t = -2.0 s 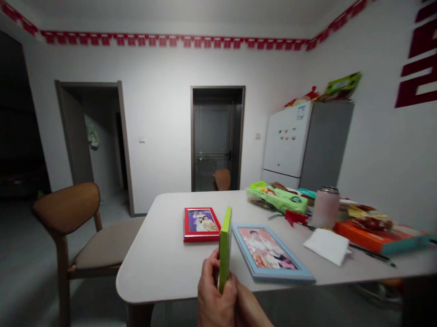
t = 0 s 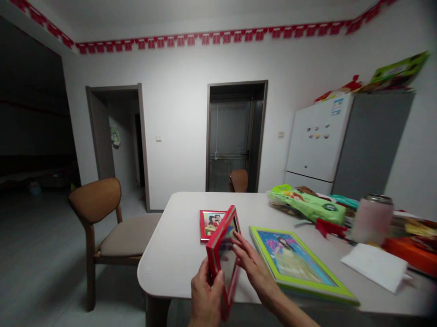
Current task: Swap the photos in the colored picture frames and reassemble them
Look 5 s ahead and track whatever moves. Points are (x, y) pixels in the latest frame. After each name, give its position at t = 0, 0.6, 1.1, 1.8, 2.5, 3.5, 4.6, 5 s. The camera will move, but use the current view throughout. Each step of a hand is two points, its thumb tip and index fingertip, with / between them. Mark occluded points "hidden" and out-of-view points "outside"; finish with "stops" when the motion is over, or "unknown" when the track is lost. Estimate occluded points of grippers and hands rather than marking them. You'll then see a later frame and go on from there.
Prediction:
larger red picture frame: (224, 259) (227, 286) (226, 288) (223, 284) (223, 286) (238, 295) (229, 284) (228, 275)
larger brown backing board: hidden (227, 284) (225, 285) (220, 272) (219, 286) (203, 265) (168, 273) (168, 273)
purple wedding photo with cream paper: (229, 254) hidden hidden hidden hidden (235, 310) (228, 281) (215, 266)
left hand: (221, 269)/(218, 255) outside/(249, 314) outside/(232, 303) outside/(219, 293) outside/(216, 292) (192, 268)/(190, 253) (201, 298)/(209, 280) (259, 311)/(240, 262)
right hand: (236, 245)/(233, 232) (248, 282)/(241, 275) (244, 276)/(240, 281) (228, 310)/(221, 313) (210, 256)/(210, 259) (213, 263)/(209, 251) (256, 283)/(249, 260) (243, 260)/(246, 239)

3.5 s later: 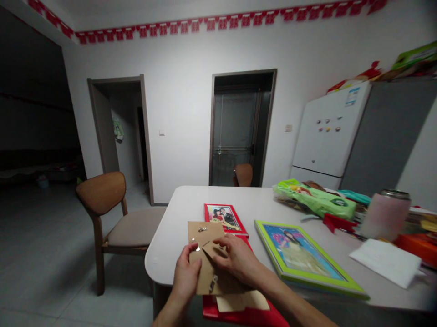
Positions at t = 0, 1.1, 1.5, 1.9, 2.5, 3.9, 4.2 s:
larger red picture frame: (246, 286) (237, 275) (238, 267) (236, 265) (233, 273) (226, 278) (226, 278)
larger brown backing board: (210, 257) (175, 264) stops
purple wedding photo with cream paper: (242, 301) (236, 273) (223, 258) (222, 256) (191, 265) (270, 272) (259, 272)
left hand: (199, 259)/(197, 245) (209, 288)/(216, 271) (268, 303)/(248, 255) (244, 279)/(248, 256) (172, 268)/(164, 252) (244, 296)/(245, 279) (214, 271)/(207, 258)
right hand: (220, 255)/(216, 244) (263, 275)/(256, 252) (252, 252)/(253, 232) (249, 256)/(250, 235) (260, 277)/(252, 263) unknown

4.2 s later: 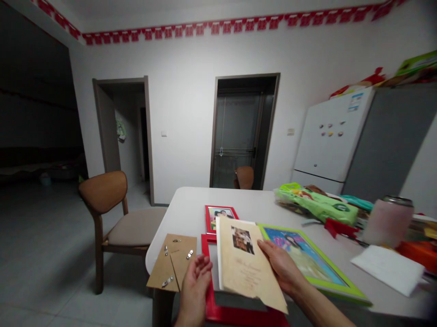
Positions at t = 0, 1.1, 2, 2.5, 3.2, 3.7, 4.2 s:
larger red picture frame: (232, 286) (232, 286) (232, 274) (240, 273) (235, 271) (233, 272) (230, 271)
larger brown backing board: (174, 262) (175, 260) (232, 272) (235, 270) (231, 266) stops
purple wedding photo with cream paper: (261, 273) (230, 275) hidden hidden hidden hidden hidden
left hand: (215, 271)/(208, 258) (197, 306)/(196, 265) (227, 314)/(223, 281) outside/(228, 290) outside/(224, 283) stops

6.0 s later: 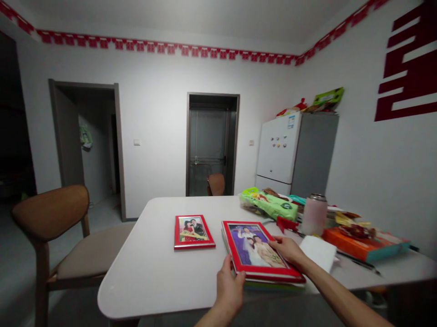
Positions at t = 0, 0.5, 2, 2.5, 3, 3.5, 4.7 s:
larger red picture frame: (258, 249) (248, 248) (252, 254) stops
smaller red picture frame: (193, 230) (193, 230) (166, 264) (184, 280) (187, 281) stops
smaller brown backing board: hidden hidden (165, 262) (184, 278) (183, 274) (188, 280) (186, 277)
purple wedding photo with cream paper: (257, 246) (247, 247) (251, 252) stops
left hand: (243, 271)/(237, 252) (207, 253)/(199, 238) (147, 292)/(140, 275) (160, 323)/(161, 295) outside/(175, 294) outside/(172, 292) outside/(176, 293)
right hand: (267, 240)/(263, 243) (245, 239)/(241, 235) (177, 304)/(172, 288) (189, 310)/(182, 305) (187, 285)/(180, 284) (199, 266)/(197, 272) (187, 275)/(187, 264)

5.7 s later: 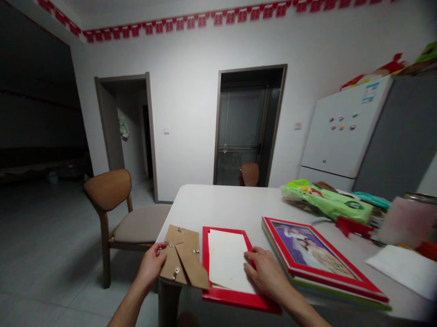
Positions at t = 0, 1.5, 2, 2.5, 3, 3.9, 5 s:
smaller red picture frame: (232, 264) (237, 270) (235, 271) (240, 281) (240, 281) (238, 271) (239, 271)
smaller brown backing board: (183, 257) (172, 257) (172, 257) (172, 257) (172, 257) (172, 257) (238, 266)
photo of couple with red dress: (229, 261) (199, 259) (206, 263) (205, 251) (233, 258) (235, 268) hidden
left hand: (168, 254)/(169, 247) (181, 266)/(180, 253) (184, 276)/(185, 263) (206, 277)/(210, 251) (212, 259)/(204, 245) (209, 299)/(209, 265) (234, 298)/(230, 269)
right hand: (248, 263)/(243, 256) (258, 262)/(254, 250) (250, 262)/(246, 249) (213, 240)/(208, 236) unknown

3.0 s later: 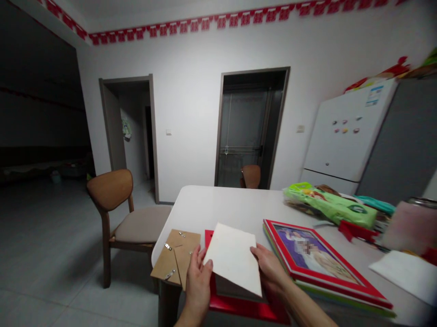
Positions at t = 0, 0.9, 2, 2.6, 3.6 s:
smaller red picture frame: (242, 291) (239, 272) (240, 271) stops
smaller brown backing board: (175, 258) (175, 258) (239, 267) (241, 266) (237, 264)
photo of couple with red dress: (234, 259) (236, 270) hidden hidden hidden
left hand: (213, 260)/(205, 246) (210, 299)/(209, 266) (234, 300)/(231, 271) (245, 321)/(233, 283) (242, 321)/(227, 274)

